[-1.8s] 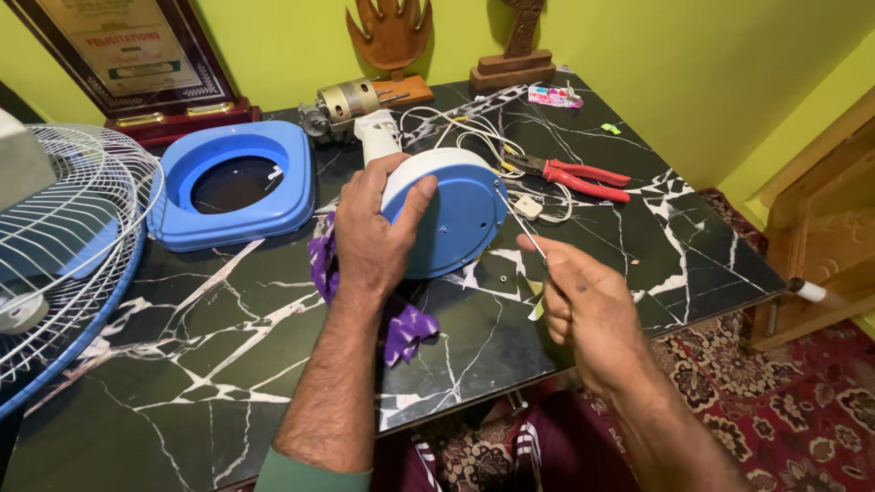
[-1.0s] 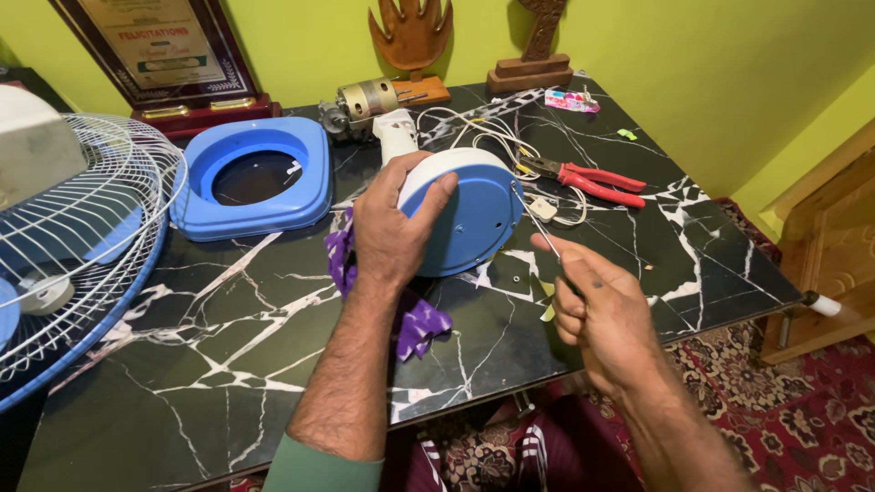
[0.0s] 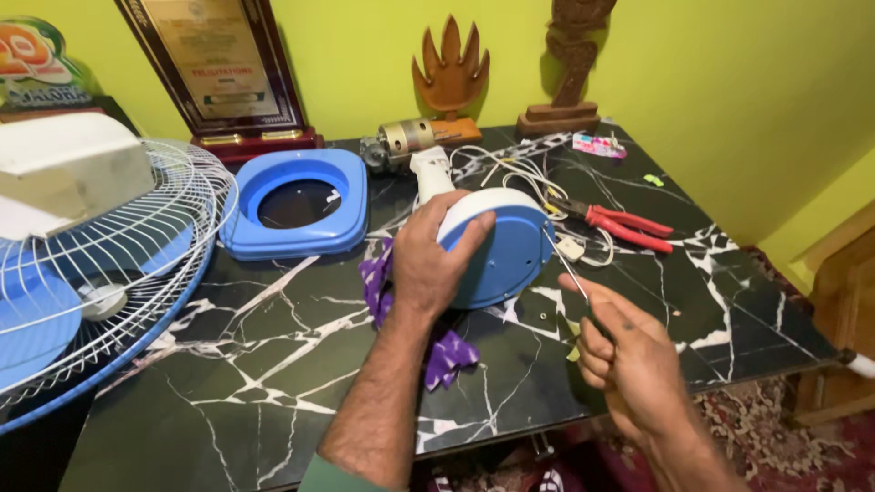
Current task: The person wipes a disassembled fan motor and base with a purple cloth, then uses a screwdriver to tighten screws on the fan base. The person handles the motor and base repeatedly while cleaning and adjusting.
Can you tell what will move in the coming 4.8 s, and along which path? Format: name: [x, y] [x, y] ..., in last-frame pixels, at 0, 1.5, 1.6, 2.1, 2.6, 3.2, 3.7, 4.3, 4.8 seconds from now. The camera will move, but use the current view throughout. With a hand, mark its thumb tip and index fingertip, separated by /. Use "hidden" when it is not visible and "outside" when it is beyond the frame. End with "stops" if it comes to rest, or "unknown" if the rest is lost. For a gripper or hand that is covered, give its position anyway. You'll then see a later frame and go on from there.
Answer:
green-handled screwdriver: [589, 303] [592, 304] [592, 302] [595, 301] [597, 299] [595, 300] [594, 301] [606, 288] [607, 283]
left hand: [490, 217]/[469, 197] [501, 231]/[469, 198] stops
right hand: [600, 294]/[565, 278] [603, 300]/[567, 280] [604, 300]/[568, 281] [606, 295]/[569, 279] [609, 294]/[572, 275] [609, 295]/[571, 279] [605, 296]/[570, 279] [616, 276]/[571, 268] [601, 303]/[601, 260]

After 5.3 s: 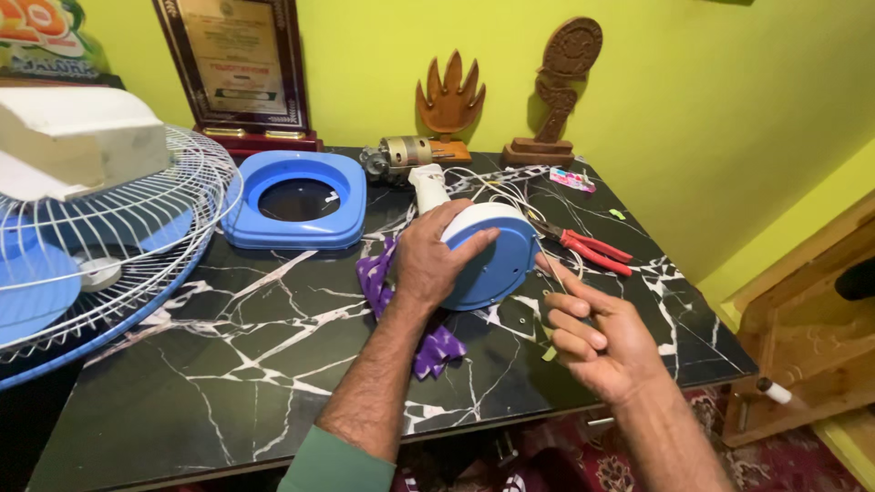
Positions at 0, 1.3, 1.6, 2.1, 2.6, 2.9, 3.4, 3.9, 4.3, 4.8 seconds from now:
green-handled screwdriver: [566, 292] [587, 324] [608, 323] [587, 325] [568, 321] [578, 304] [591, 328] [593, 317] [529, 235] [516, 238]
small metal screw: hidden hidden hidden hidden hidden hidden hidden [571, 325] [491, 234] hidden
left hand: [495, 234]/[467, 203] [499, 240]/[474, 214] [494, 241]/[469, 215] [484, 226]/[467, 214] [498, 244]/[468, 214] [500, 247]/[469, 215] [496, 243]/[468, 212] [489, 235]/[464, 208] [448, 216]/[468, 203] [448, 216]/[467, 206]
right hand: [573, 281]/[538, 257] [583, 329]/[569, 302] [591, 325]/[585, 316] [582, 334]/[573, 315] [560, 324]/[555, 295] [573, 312]/[566, 290] [582, 342]/[578, 328] [574, 325]/[578, 324] [497, 238]/[497, 238] [482, 237]/[485, 240]

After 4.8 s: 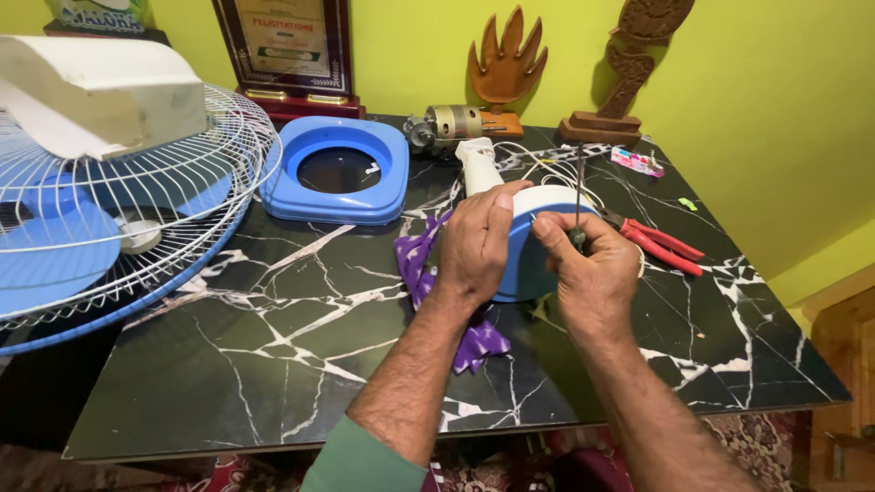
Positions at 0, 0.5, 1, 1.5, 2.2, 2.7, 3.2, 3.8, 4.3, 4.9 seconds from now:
green-handled screwdriver: [577, 227] [564, 225] [579, 225] [579, 229] [597, 298] [596, 299] [599, 296] [613, 289] [604, 282] [598, 281]
left hand: [502, 196]/[523, 186] [505, 190]/[521, 190] [531, 224]/[543, 202] [534, 231]/[541, 203] [543, 231]/[545, 211] [545, 232]/[549, 212] [546, 232]/[551, 212] [547, 226]/[540, 180] [549, 223]/[532, 161] [548, 228]/[534, 174]
right hand: [538, 223]/[540, 227] [532, 214]/[539, 220] [552, 215]/[547, 232] [551, 217]/[552, 247] [592, 307]/[591, 278] [591, 308]/[593, 279] [595, 304]/[600, 278] [595, 290]/[632, 288] [579, 279]/[616, 284] [578, 285]/[621, 290]

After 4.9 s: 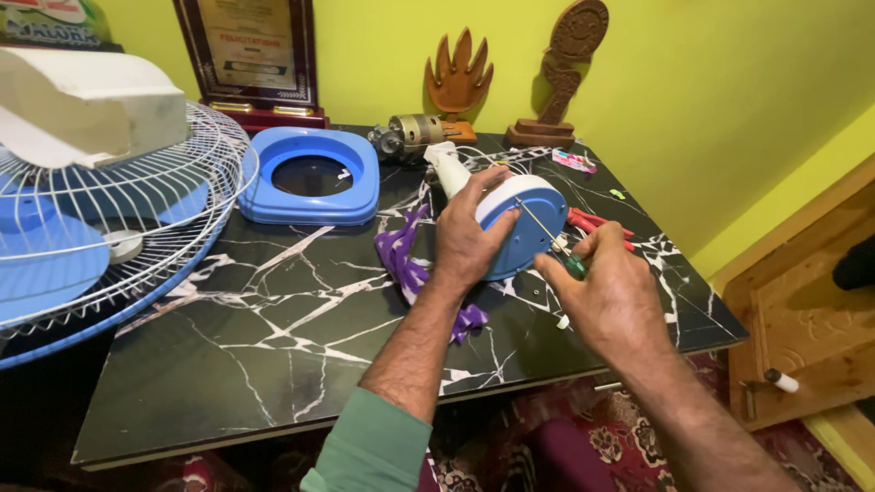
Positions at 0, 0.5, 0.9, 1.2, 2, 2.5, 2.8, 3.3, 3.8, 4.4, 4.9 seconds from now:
right hand: [547, 255]/[580, 257] [550, 258]/[583, 258] [561, 245]/[580, 268] [557, 260]/[586, 248] [560, 254]/[572, 256] [546, 259]/[553, 237] [545, 257]/[538, 222] [547, 261]/[548, 251] [554, 241]/[544, 224] [569, 242]/[574, 237] [580, 283]/[565, 237]

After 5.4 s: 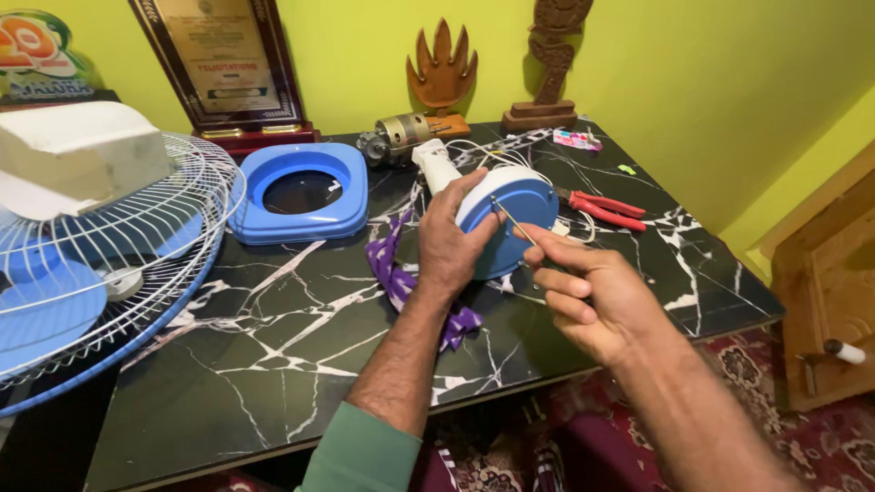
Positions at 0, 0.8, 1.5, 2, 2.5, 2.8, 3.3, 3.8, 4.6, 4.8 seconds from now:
green-handled screwdriver: [540, 250] [547, 247] [538, 243] [542, 237] [536, 250] [543, 234] [529, 258] [538, 230] [551, 378] [555, 301]
right hand: [541, 248]/[532, 234] [538, 234]/[529, 217] [535, 238]/[535, 230] [540, 236]/[541, 226] [517, 245]/[519, 239] [535, 229]/[540, 224] [501, 240]/[508, 239] [522, 213]/[525, 221] [556, 417]/[534, 375] [551, 304]/[541, 267]

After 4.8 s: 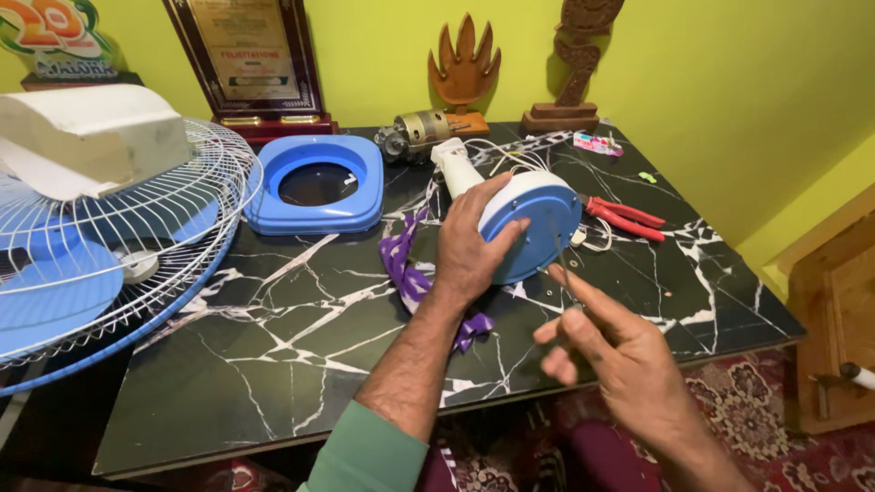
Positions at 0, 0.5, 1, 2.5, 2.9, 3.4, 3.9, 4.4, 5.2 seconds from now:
green-handled screwdriver: [571, 314] [569, 277] [567, 267] [579, 250] [575, 273] [579, 256] [565, 276] [572, 306] [589, 316]
purple patterned cloth: [412, 280] [412, 280] [412, 280] [412, 280] [412, 280] [412, 280] [412, 280] [412, 280] [487, 327]
left hand: [525, 225]/[507, 175] [522, 228]/[505, 180] [522, 230]/[505, 180] [533, 225]/[517, 178] [534, 223]/[517, 179] [534, 233]/[514, 186] [528, 228]/[510, 182] [487, 203]/[450, 151] [409, 238]/[406, 216]
right hand: [568, 318]/[558, 278] [571, 291]/[571, 265] [573, 282]/[572, 260] [591, 283]/[585, 249] [584, 258]/[561, 260] [593, 281]/[584, 245] [566, 255]/[528, 256] [569, 312]/[575, 305] [528, 312]/[524, 311]

